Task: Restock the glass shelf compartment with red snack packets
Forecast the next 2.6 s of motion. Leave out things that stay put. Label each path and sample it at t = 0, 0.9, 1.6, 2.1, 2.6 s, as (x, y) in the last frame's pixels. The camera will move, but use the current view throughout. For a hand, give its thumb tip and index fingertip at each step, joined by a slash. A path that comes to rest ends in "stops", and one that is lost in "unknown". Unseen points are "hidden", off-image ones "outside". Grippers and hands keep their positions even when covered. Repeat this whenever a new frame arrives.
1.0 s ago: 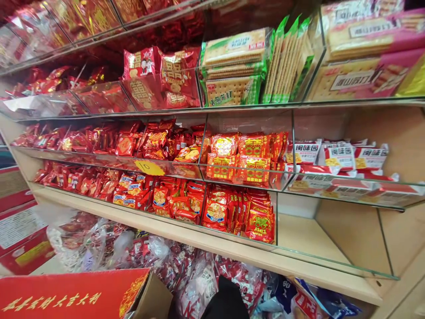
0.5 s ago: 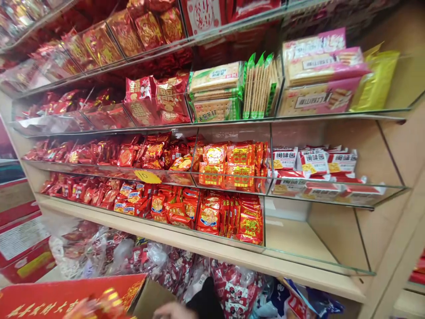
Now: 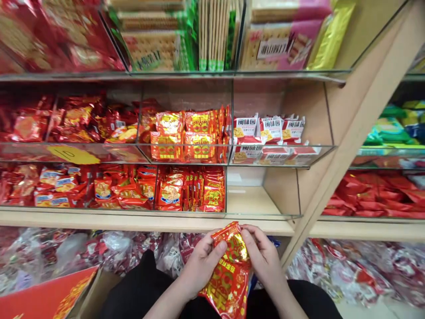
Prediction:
red and gold snack packet: (231, 243) hidden (166, 126) (167, 133) (168, 129)
red and gold snack packet: hidden hidden hidden (198, 238) (208, 245)
red and gold snack packet: (226, 292) hidden (182, 258) stops

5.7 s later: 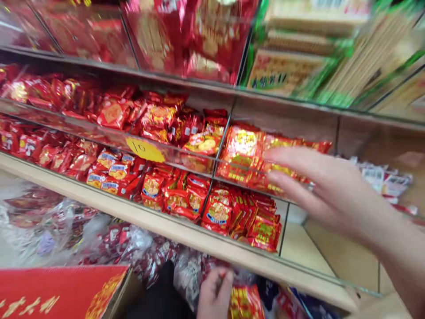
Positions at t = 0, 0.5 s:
red and gold snack packet: (245, 303) outside
left hand: (230, 272)/(230, 281) (259, 300)/(256, 303)
right hand: (266, 185)/(257, 179) (278, 311)/outside

